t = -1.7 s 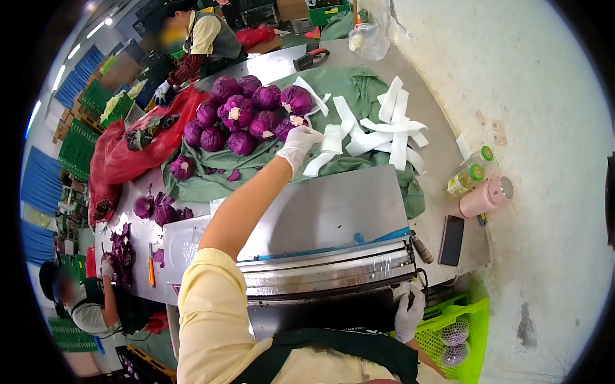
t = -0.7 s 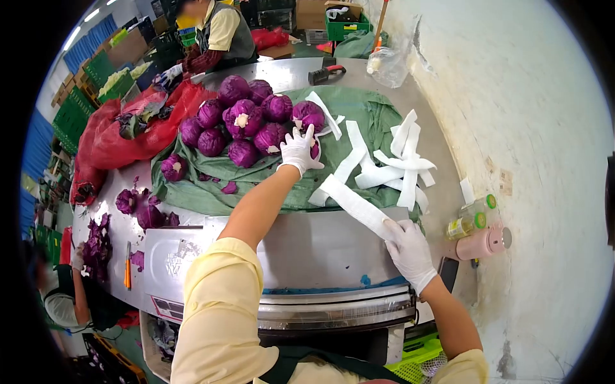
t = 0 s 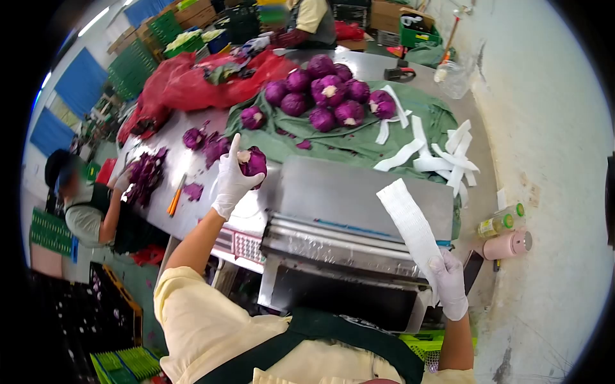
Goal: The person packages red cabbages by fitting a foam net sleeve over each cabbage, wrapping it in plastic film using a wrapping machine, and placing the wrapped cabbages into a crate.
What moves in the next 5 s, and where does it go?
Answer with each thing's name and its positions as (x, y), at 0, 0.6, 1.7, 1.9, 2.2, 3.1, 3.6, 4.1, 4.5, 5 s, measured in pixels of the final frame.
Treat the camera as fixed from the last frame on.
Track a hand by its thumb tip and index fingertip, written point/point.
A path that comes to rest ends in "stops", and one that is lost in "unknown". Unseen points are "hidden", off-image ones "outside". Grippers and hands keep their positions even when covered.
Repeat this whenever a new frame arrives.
small red cabbage: (252, 164) (235, 188) (235, 188) (235, 188) (258, 184) (257, 309) (351, 306) (382, 203) (384, 210) (383, 213)
white foam net sleeve: (411, 228) (347, 283) (272, 245) (259, 185) (269, 173) (280, 306) (349, 302) (380, 202) (384, 210) (386, 215)
left hand: (262, 175)/(238, 134) (315, 255)/(318, 249) (246, 240)/(252, 237) (232, 203)/(242, 207) (237, 184)/(251, 189) (227, 252)/(256, 265) (323, 289)/(325, 258) (368, 180)/(368, 177) (375, 192)/(374, 187) (288, 241)/(317, 232)
right hand: (433, 258)/(426, 256) (370, 299)/(369, 302) (258, 227)/(268, 213) (249, 164)/(263, 162) (265, 159)/(273, 163) (306, 283)/(303, 281) (384, 265)/(364, 265) (397, 150)/(393, 149) (399, 196)/(395, 189) (442, 265)/(437, 251)

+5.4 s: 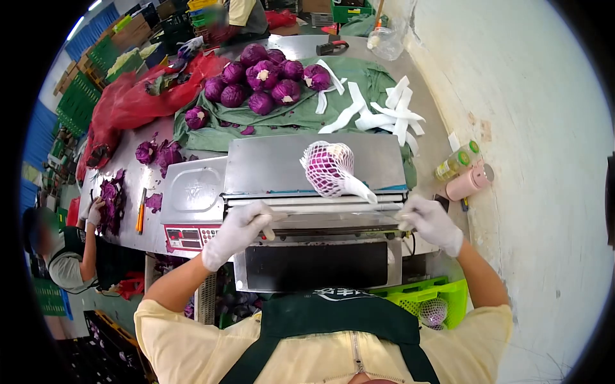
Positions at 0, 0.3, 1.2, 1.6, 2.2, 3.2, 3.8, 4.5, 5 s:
small red cabbage: (328, 168) (328, 168) (333, 270) (351, 273) (347, 297) (173, 203) (163, 207) (163, 207) (164, 202)
white foam net sleeve: (332, 172) (332, 172) (334, 270) (351, 272) (347, 297) (175, 202) (163, 206) (163, 206) (164, 201)
clear plastic film sheet: (334, 222) (333, 155) (314, 263) (340, 274) (347, 297) (174, 202) (163, 207) (163, 207) (164, 202)
left hand: (269, 216)/(274, 221) (301, 185)/(300, 131) (303, 284)/(306, 275) (291, 260)/(299, 268) (343, 305)/(345, 298) (166, 189)/(169, 182) (129, 198)/(128, 189) (136, 216)/(113, 197) (170, 203)/(156, 185)
right hand: (406, 214)/(406, 217) (400, 139)/(390, 126) (361, 279)/(348, 275) (389, 291)/(380, 295) (352, 300)/(349, 296) (230, 260)/(229, 249) (244, 268)/(243, 255) (238, 275)/(238, 263) (274, 293)/(272, 283)

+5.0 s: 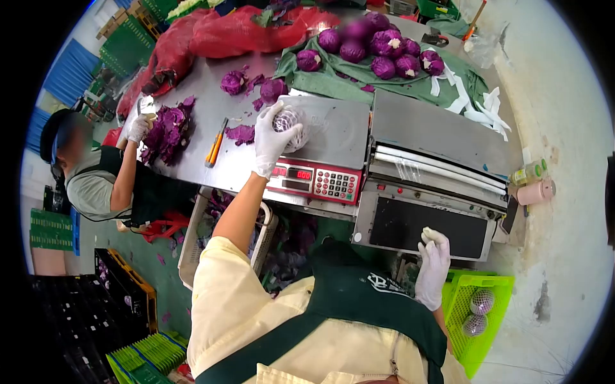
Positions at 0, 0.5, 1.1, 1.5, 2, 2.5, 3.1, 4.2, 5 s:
small red cabbage: (287, 128) (315, 129) (315, 129) (309, 123) (399, 169) (504, 289) (457, 344) hidden hidden
white foam net sleeve: (287, 127) (315, 128) (315, 128) (309, 123) (399, 169) (505, 288) (458, 344) hidden hidden
clear plastic film sheet: (287, 128) (315, 129) (315, 129) (309, 123) (399, 169) (504, 289) (457, 344) hidden hidden
left hand: (300, 129)/(285, 105) (318, 126)/(298, 93) (255, 130)/(223, 103) (310, 123)/(298, 103) (395, 158)/(403, 142) (495, 310)/(526, 289) (492, 296)/(496, 285) (391, 50)/(365, 33) (367, 24)/(375, 33)
right hand: (430, 243)/(429, 232) (460, 261)/(459, 251) (435, 241)/(433, 232) (439, 249)/(437, 239) (474, 270)/(472, 261) (511, 308)/(517, 291) (465, 355)/(462, 347) (494, 242)/(489, 244) (493, 246)/(488, 249)

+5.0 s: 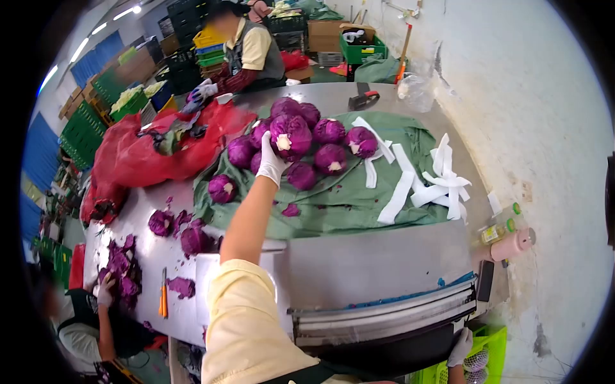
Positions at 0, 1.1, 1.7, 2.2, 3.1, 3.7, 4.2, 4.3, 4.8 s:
large red cabbage: (290, 136) (243, 301) (243, 294) (243, 294) (243, 294) (243, 294) (243, 294) (243, 294) (238, 285)
white foam net sleeve: (397, 198) (397, 198) (397, 198) (396, 208) outside outside (210, 283) (223, 273) (211, 257)
left hand: (268, 131)/(283, 135) (265, 293)/(250, 279) (191, 283)/(185, 274) (183, 336)/(174, 324) (366, 370)/(364, 363) outside/(321, 374) (192, 291)/(194, 289) (204, 286)/(203, 281) (243, 312)/(211, 303)
right hand: (465, 329)/(460, 331) (461, 328)/(459, 326) (479, 229)/(474, 226) (402, 206)/(392, 200) (401, 361)/(392, 366) (329, 342)/(322, 334) (228, 260)/(236, 258) (237, 248)/(246, 249) (220, 253)/(235, 250)

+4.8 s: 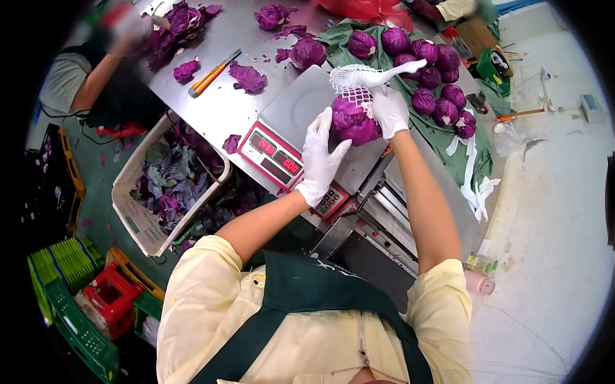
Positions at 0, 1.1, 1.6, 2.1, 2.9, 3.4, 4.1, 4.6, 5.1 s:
large red cabbage: (356, 120) (351, 120) (344, 131) (357, 119) (353, 129) (353, 129) (353, 129) (331, 216) (320, 252)
white foam net sleeve: (363, 81) (366, 82) (388, 107) (346, 92) (368, 181) (351, 209) (350, 120) (325, 213) (318, 248)
left hand: (348, 144)/(329, 112) (314, 106)/(290, 86) (314, 129)/(310, 122) (347, 130)/(344, 110) (341, 156)/(342, 146) (315, 180)/(329, 180) (323, 117)/(319, 113) (290, 152)/(320, 169) (293, 191)/(319, 185)
right hand: (374, 86)/(373, 95) (375, 85)/(378, 89) (403, 108)/(394, 105) (363, 88)/(364, 82) (369, 180)/(360, 166) (378, 211)/(372, 207) (370, 112)/(363, 111) (390, 195)/(373, 197) (370, 236)/(360, 222)

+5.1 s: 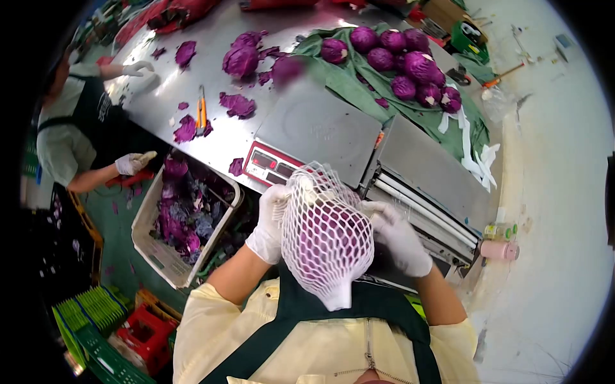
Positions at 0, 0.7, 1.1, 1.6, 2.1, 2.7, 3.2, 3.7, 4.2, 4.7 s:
large red cabbage: (329, 240) (482, 216) (468, 197) (465, 196) (465, 196) (470, 187) (426, 271) (429, 276) (382, 294) (398, 331)
white foam net sleeve: (327, 237) (477, 210) (461, 197) (465, 199) (465, 199) (472, 188) (427, 271) (430, 276) (382, 294) (399, 331)
clear plastic film sheet: hidden hidden hidden hidden (450, 233) (468, 188) (427, 263) (430, 277) (383, 295) (399, 329)
left hand: (293, 189)/(315, 180) (486, 205)/(488, 189) (476, 185)/(475, 166) (435, 209)/(454, 194) (420, 210)/(422, 211) (466, 197)/(469, 161) (431, 243)/(422, 266) (401, 261)/(399, 273) (387, 291)/(383, 293) (400, 280)/(412, 293)
right hand: (373, 217)/(362, 208) (507, 208)/(497, 193) (487, 186)/(480, 174) (487, 229)/(493, 216) (474, 249)/(474, 250) (469, 200)/(479, 175) (440, 289)/(426, 284) (452, 294)/(443, 295) (393, 295)/(393, 291) (438, 304)/(419, 296)

